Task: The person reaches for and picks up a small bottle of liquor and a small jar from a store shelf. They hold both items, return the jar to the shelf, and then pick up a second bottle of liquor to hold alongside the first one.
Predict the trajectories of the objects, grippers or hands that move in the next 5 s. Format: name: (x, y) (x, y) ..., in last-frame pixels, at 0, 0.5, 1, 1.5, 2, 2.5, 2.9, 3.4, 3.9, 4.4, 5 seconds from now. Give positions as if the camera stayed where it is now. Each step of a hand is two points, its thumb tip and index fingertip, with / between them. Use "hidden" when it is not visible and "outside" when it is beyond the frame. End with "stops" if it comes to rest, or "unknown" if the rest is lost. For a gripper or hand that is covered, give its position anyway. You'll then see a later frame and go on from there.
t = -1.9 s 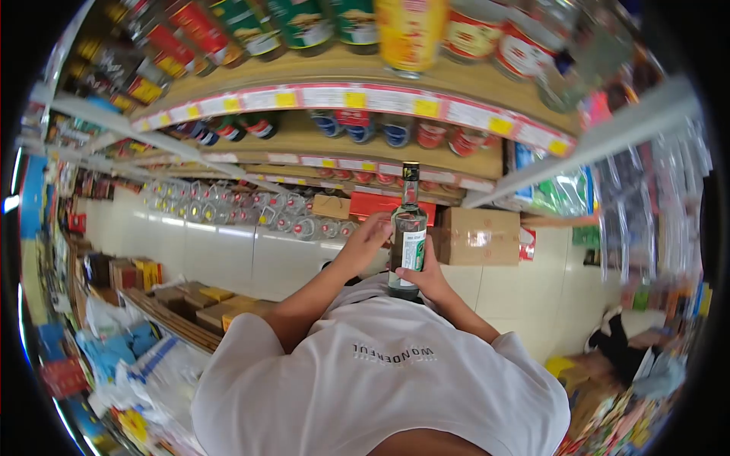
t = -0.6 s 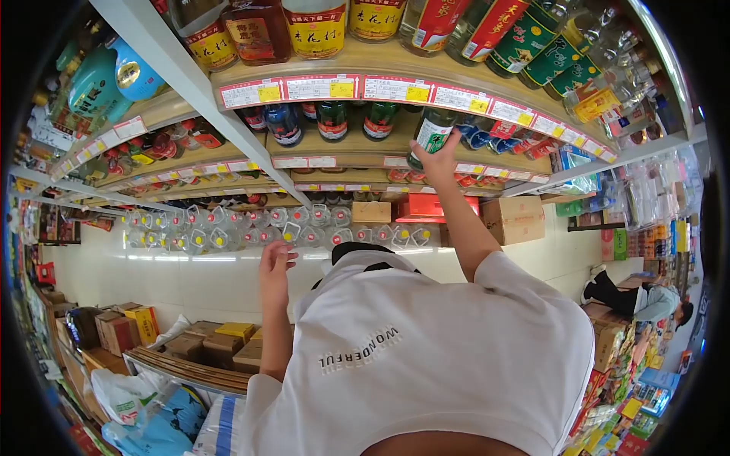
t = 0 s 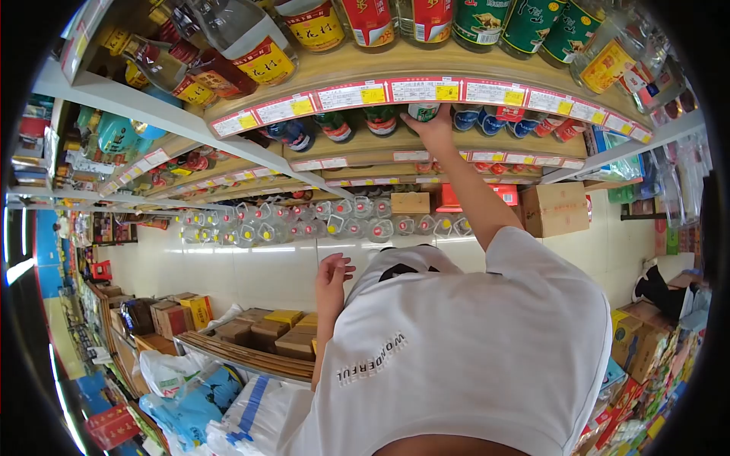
left hand: (341, 263)/(342, 256) (381, 274)/(381, 267) (387, 273)/(386, 267) (380, 274)/(378, 268) (345, 333)/(347, 335) (265, 295)/(266, 294) (269, 335)/(272, 336) (244, 325)/(246, 325) (196, 308)/(198, 307) (186, 290)/(189, 290) (171, 277)/(174, 276)
right hand: (404, 115)/(434, 90) (399, 121)/(427, 90) (397, 118)/(430, 88) (413, 137)/(438, 112) (402, 164)/(424, 141) (254, 276)/(254, 272) (225, 284)/(226, 281) (188, 264)/(185, 255) (170, 242)/(170, 233) (166, 207)/(167, 199) (158, 176)/(162, 178)

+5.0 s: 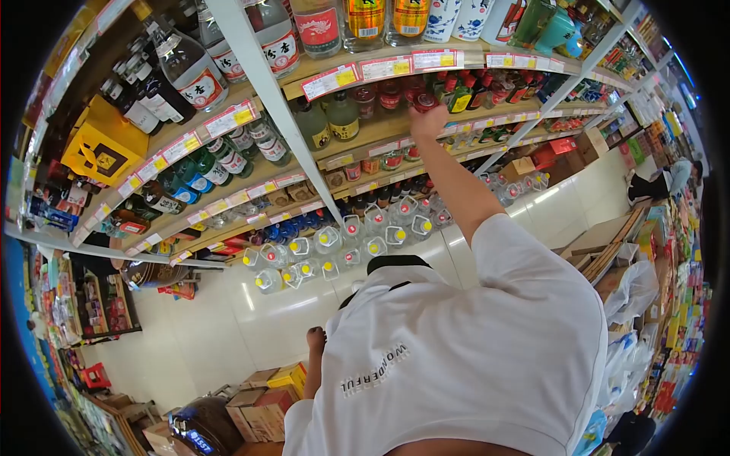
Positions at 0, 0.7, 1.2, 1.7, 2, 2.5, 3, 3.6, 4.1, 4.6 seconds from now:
small glass jar with red lid and label: (424, 106) (400, 198) (464, 201) (506, 191) (518, 182) (518, 177) (504, 185) (472, 189) (433, 217) (442, 225)
small glass jar with dark red lid: (496, 93) (496, 93) (496, 93) (496, 93) (496, 93) (496, 93) (496, 93) (496, 93) (484, 82) (487, 85)
left hand: (320, 325)/(321, 325) (355, 232)/(355, 220) (450, 193)/(460, 195) (493, 177)/(503, 182) (505, 162)/(523, 170) (500, 157)/(521, 162) (484, 168)/(509, 172) (449, 172)/(480, 174) (405, 210)/(438, 199) (415, 216)/(446, 209)
right hand: (410, 106)/(437, 104) (390, 212)/(404, 188) (461, 214)/(471, 192) (511, 193)/(509, 179) (524, 187)/(521, 169) (528, 173)/(522, 160) (516, 175)/(508, 169) (506, 112)/(508, 105) (480, 82)/(487, 81) (480, 83)/(485, 78)

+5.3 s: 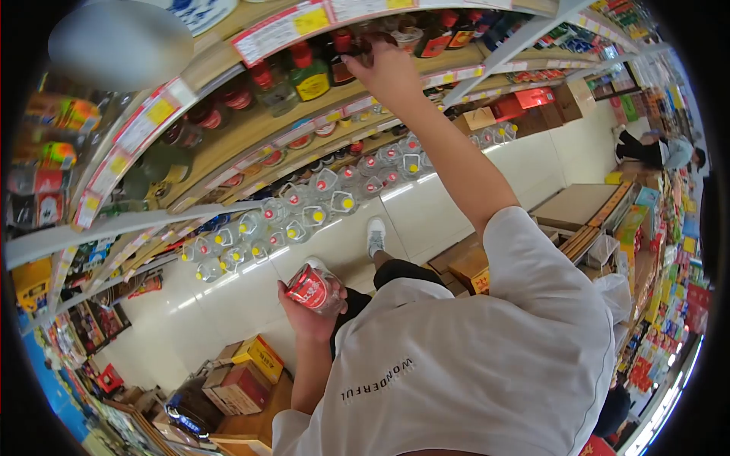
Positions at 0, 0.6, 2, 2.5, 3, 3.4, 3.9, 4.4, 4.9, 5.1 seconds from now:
small glass jar with red lid and label: (315, 291) (325, 295) (425, 306) (367, 337) (324, 350) (328, 336) (371, 312) (365, 313) (423, 344) (447, 340)
small dark liquor bottle with red cap: (341, 64) (341, 64) (341, 64) (341, 64) (341, 64) (341, 64) (341, 64) (359, 76) (456, 262) (459, 271)
left hand: (281, 281)/(318, 271) (292, 284)/(328, 276) (398, 307)/(413, 274) (354, 329)/(359, 295) (317, 351)/(325, 323) (327, 337)/(324, 312) (386, 317)/(371, 284) (369, 318)/(368, 287) (421, 354)/(417, 291) (441, 349)/(436, 291)
right hand: (348, 60)/(368, 43) (412, 139)/(416, 128) (461, 239)/(459, 232) (421, 294)/(419, 286) (410, 186)/(412, 178) (351, 61)/(370, 40) (330, 53)/(345, 39) (359, 65)/(378, 53) (459, 253)/(450, 241) (463, 259)/(453, 250)

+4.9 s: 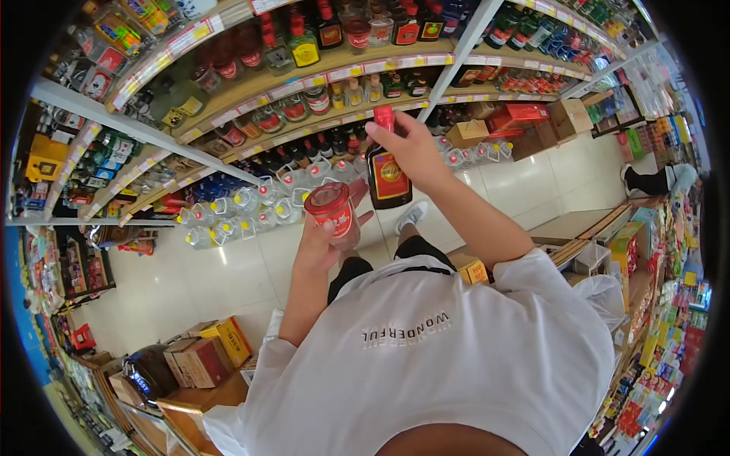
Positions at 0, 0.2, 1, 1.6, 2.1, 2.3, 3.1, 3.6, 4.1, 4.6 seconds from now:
small glass jar with red lid and label: (333, 214) (360, 221) (358, 212) (358, 194) (314, 149) (289, 127) (244, 72) (249, 65) stops
small dark liquor bottle with red cap: (388, 169) (395, 186) (386, 185) (396, 165) (412, 145) (403, 150) (409, 152) (414, 154) (439, 181) (457, 163)
left hand: (329, 224)/(345, 184) (354, 230)/(366, 190) (352, 210)/(369, 181) (344, 187)/(366, 166) (306, 142)/(317, 134) (282, 119)/(290, 113) (259, 71)/(236, 68) (261, 74)/(236, 63) (356, 75)/(325, 56) (371, 37)/(341, 30)
right hand: (371, 126)/(371, 129) (382, 144)/(380, 146) (393, 162)/(381, 162) (404, 149)/(392, 149) (417, 132)/(407, 129) (407, 137)/(397, 134) (414, 137)/(404, 135) (419, 141)/(408, 137) (449, 170)/(436, 165) (468, 150)/(455, 146)

